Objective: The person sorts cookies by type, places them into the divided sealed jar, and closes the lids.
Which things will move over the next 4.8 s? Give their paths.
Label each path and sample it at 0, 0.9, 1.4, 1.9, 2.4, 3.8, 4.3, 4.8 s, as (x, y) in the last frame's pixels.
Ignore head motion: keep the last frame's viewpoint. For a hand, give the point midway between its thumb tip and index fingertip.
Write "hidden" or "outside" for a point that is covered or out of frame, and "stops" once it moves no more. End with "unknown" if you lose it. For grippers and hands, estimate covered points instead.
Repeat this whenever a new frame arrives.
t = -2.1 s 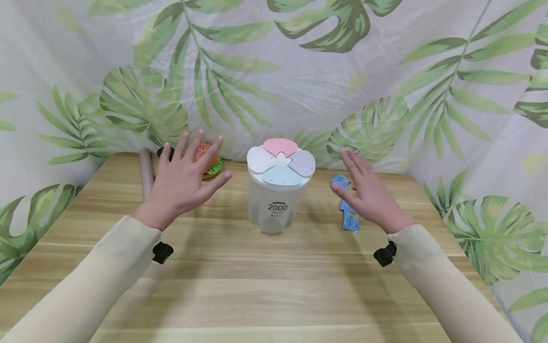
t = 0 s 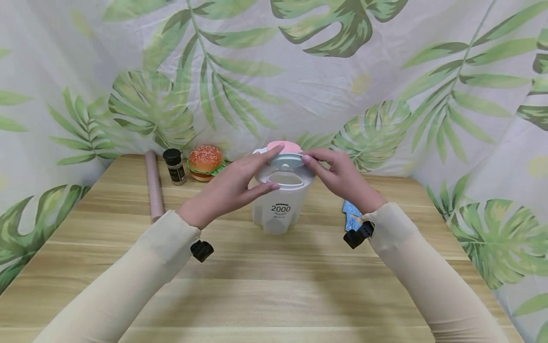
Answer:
blue cookie packet: (352, 223) (352, 223) (352, 223) (354, 224) (359, 226) (341, 187) (318, 162) (289, 166)
right hand: (291, 161) (317, 168) (344, 210) (343, 217) (350, 220) (338, 182) (320, 161) (289, 171)

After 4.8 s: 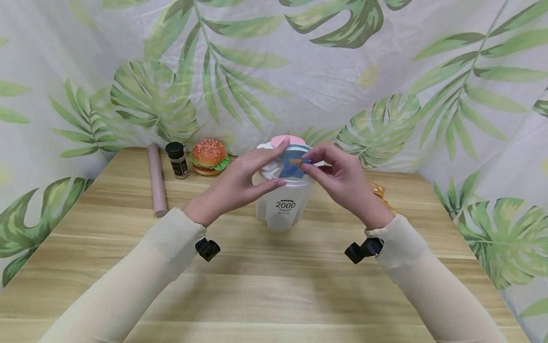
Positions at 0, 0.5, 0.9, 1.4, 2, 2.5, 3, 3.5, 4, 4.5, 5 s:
blue cookie packet: (294, 163) (289, 189) (280, 221) stops
blue cookie packet: (356, 204) (356, 204) (356, 204) (356, 204) (356, 204) (354, 203) (352, 205) (351, 207) (351, 208) (350, 199) (346, 165)
right hand: (293, 167) (285, 179) (286, 181) (310, 166) (343, 183) (343, 197) (340, 201) (339, 204) (339, 202) (340, 191) (340, 159)

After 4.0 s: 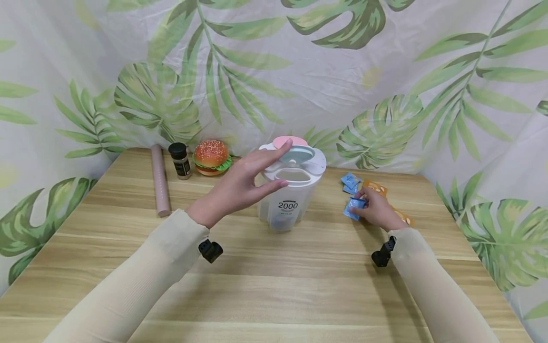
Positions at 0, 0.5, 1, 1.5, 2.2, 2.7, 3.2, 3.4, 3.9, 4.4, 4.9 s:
blue cookie packet: (354, 209) (352, 200) (349, 166) (326, 158) (294, 178) (293, 189) (280, 218) stops
right hand: (341, 203) (342, 192) (342, 160) (325, 153) (290, 178) (287, 181) (297, 175) (323, 159) (342, 173) (339, 177) (337, 186)

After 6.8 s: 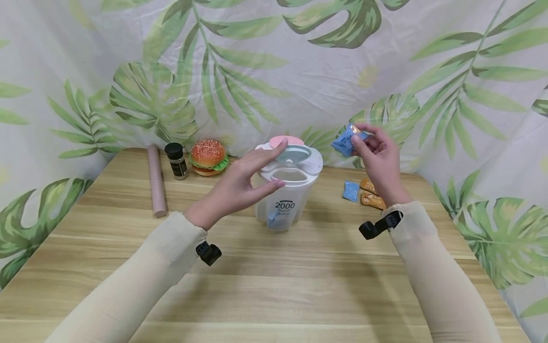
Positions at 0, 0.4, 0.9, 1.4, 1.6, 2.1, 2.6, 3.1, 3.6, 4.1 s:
blue cookie packet: (348, 141) (315, 146) (292, 175) (286, 195) (282, 209) stops
right hand: (341, 133) (310, 145) (281, 177) (279, 181) (280, 180) (288, 173) (328, 156) (339, 183) (336, 192) (334, 194)

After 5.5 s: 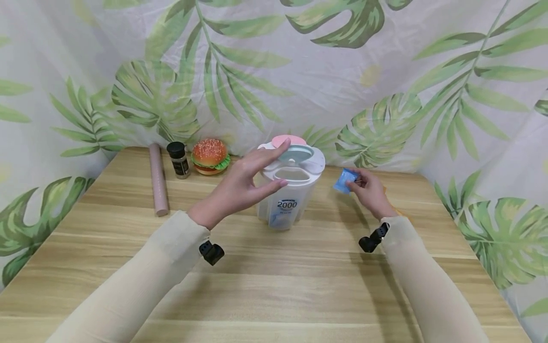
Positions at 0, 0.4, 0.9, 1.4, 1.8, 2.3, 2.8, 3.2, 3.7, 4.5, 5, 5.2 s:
blue cookie packet: (346, 181) (353, 156) (325, 149) (292, 171) (290, 181) (286, 200) stops
right hand: (337, 175) (346, 149) (322, 150) (291, 174) (287, 181) (287, 184) (302, 158) (295, 152) (296, 163) (296, 179) stops

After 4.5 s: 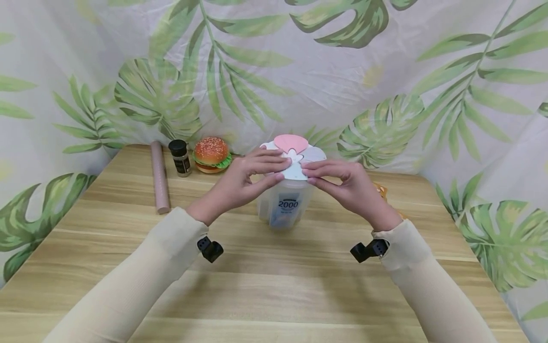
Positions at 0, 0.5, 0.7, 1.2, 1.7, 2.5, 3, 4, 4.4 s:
left hand: (276, 172) (276, 174) (276, 173) (257, 153) (249, 156) (248, 143) (252, 132) (256, 129) (271, 160)
right hand: (298, 179) (297, 181) (296, 180) (317, 141) (318, 136) (324, 160) (323, 181) (319, 186) (293, 182)

